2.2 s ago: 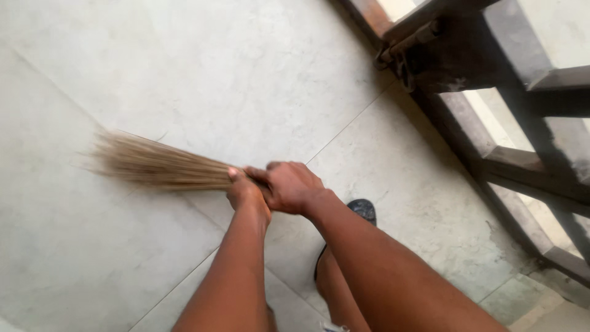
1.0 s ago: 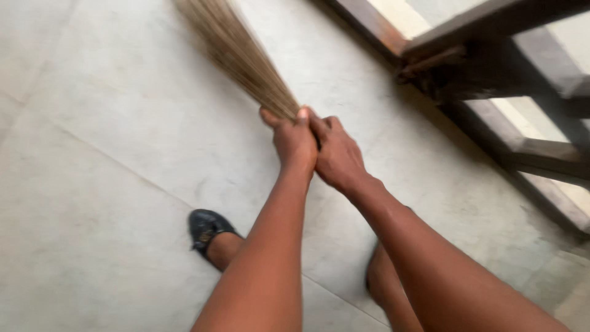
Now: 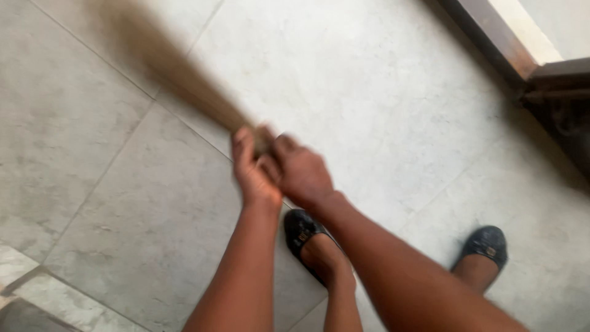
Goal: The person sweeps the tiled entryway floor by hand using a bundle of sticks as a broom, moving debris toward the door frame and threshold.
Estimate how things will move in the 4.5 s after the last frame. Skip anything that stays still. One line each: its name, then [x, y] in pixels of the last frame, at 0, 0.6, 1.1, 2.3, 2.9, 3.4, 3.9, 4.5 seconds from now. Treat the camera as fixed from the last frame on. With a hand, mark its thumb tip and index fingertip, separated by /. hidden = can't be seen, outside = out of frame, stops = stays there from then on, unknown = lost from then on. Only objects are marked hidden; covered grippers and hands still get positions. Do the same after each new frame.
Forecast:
brown stick broom: [189, 83] [286, 62] [162, 141] outside [74, 66] outside outside outside
left hand: [240, 131]/[243, 124] [307, 91]/[301, 92] [201, 148]/[226, 145] outside/[319, 4] [147, 89]/[167, 98] outside/[168, 18] [216, 0]/[218, 20] outside
right hand: [259, 160]/[266, 132] [302, 108]/[317, 93] [219, 149]/[224, 133] [318, 8]/outside [150, 92]/[152, 83] [152, 46]/[173, 7] [230, 19]/[240, 2] outside

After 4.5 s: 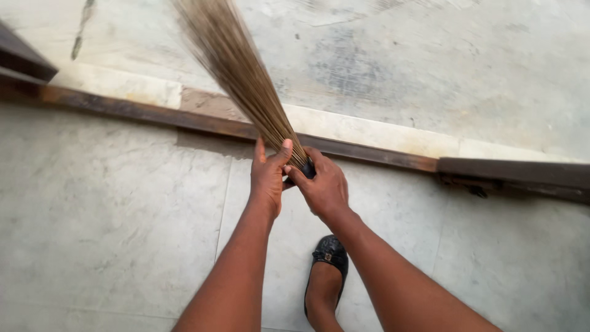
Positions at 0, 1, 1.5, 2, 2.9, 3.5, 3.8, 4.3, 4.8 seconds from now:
brown stick broom: [254, 92] [164, 156] [176, 166] [375, 246] [279, 167] [266, 171] [276, 131] [326, 23] [363, 54]
left hand: [288, 141]/[266, 133] [211, 184]/[216, 197] [221, 186]/[226, 193] [339, 273]/[328, 252] [281, 179]/[275, 154] [261, 151]/[241, 142] [272, 135]/[245, 134] [308, 53]/[287, 46] [350, 60]/[325, 54]
right hand: [284, 168]/[299, 150] [183, 200]/[187, 215] [212, 203]/[220, 203] [314, 247]/[320, 251] [227, 173]/[233, 166] [223, 130]/[224, 125] [219, 127]/[217, 118] [280, 48]/[266, 37] [317, 56]/[298, 45]

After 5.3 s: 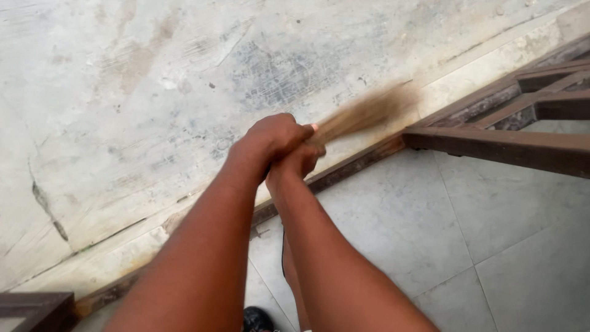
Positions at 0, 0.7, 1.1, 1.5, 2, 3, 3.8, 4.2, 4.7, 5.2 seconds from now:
brown stick broom: [346, 121] [364, 104] [374, 95] [348, 124] [310, 134] [341, 129] [322, 47] [285, 87] [270, 86] [269, 92]
left hand: [306, 138]/[292, 143] [322, 138]/[320, 150] [342, 125]/[341, 141] [307, 138]/[308, 160] [265, 127]/[268, 151] [337, 120]/[333, 135] [301, 37]/[308, 54] [266, 78]/[267, 107] [256, 82]/[252, 99] [255, 80]/[254, 100]
right hand: [306, 131]/[290, 127] [332, 130]/[344, 130] [345, 116]/[361, 123] [309, 141]/[332, 143] [273, 130]/[285, 139] [320, 130]/[333, 129] [293, 45]/[322, 63] [261, 83]/[293, 103] [255, 87]/[275, 93] [254, 91]/[246, 97]

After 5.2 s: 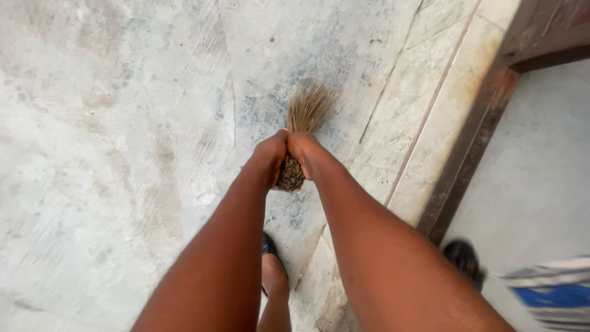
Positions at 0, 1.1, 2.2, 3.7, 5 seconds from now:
brown stick broom: [301, 127] [321, 100] [337, 88] [286, 77] [358, 47]
left hand: [283, 129]/[293, 147] [303, 100]/[303, 127] [306, 99]/[307, 112] [260, 96]/[269, 110] [331, 58]/[323, 74]
right hand: [284, 138]/[279, 149] [295, 105]/[320, 104] [307, 104]/[327, 110] [258, 104]/[268, 104] [323, 59]/[341, 63]

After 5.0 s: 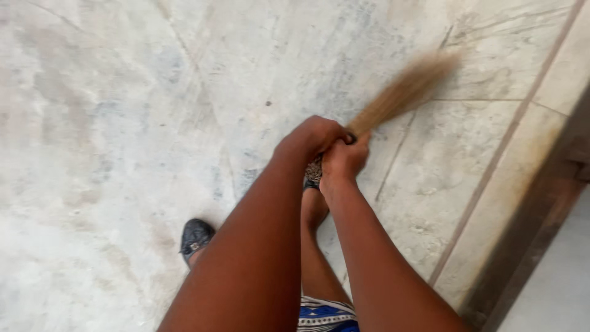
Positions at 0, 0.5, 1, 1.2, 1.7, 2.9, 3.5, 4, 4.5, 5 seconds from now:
brown stick broom: [373, 115] [337, 49] [312, 28] [379, 67] [297, 44] [214, 45] [201, 48] [291, 82] [334, 89] [224, 9]
left hand: [342, 133]/[332, 144] [334, 99]/[342, 104] [328, 96]/[337, 107] [356, 94]/[350, 112] [289, 90]/[289, 103] [233, 96]/[248, 117] [214, 99]/[229, 119] [258, 103]/[253, 123] [282, 106]/[283, 120] [210, 78]/[231, 96]
right hand: [332, 136]/[353, 128] [315, 116]/[349, 69] [319, 116]/[338, 65] [340, 106]/[378, 88] [266, 101]/[310, 62] [224, 122]/[245, 74] [201, 126]/[222, 80] [249, 103]/[263, 104] [269, 113]/[318, 113] [197, 90]/[234, 50]

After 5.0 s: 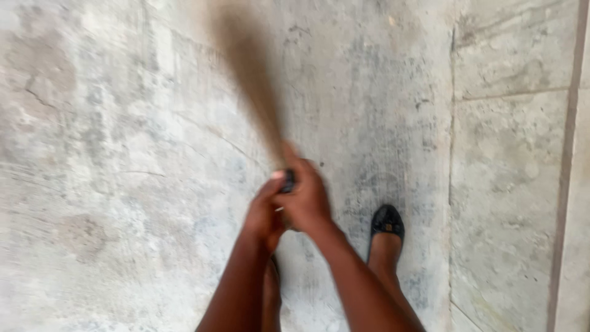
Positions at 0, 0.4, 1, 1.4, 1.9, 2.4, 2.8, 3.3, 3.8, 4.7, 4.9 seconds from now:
brown stick broom: [265, 118] [250, 112] [363, 58] [316, 13] [245, 43] [331, 26] [227, 12] [201, 48] [268, 55] [248, 25] [302, 21]
left hand: [277, 175]/[291, 177] [246, 160]/[263, 164] [350, 90]/[355, 102] [334, 70]/[342, 79] [279, 80]/[296, 87] [312, 50]/[319, 74] [246, 57]/[261, 71] [256, 75]/[267, 68] [274, 90]/[281, 97] [251, 37]/[255, 45] [281, 52]/[279, 65]
right hand: [271, 190]/[285, 145] [248, 173]/[262, 130] [342, 94]/[345, 94] [326, 83]/[338, 35] [281, 107]/[270, 64] [306, 71]/[335, 45] [251, 69]/[251, 10] [260, 82]/[233, 49] [272, 89]/[276, 56] [253, 39]/outside [306, 34]/[285, 63]

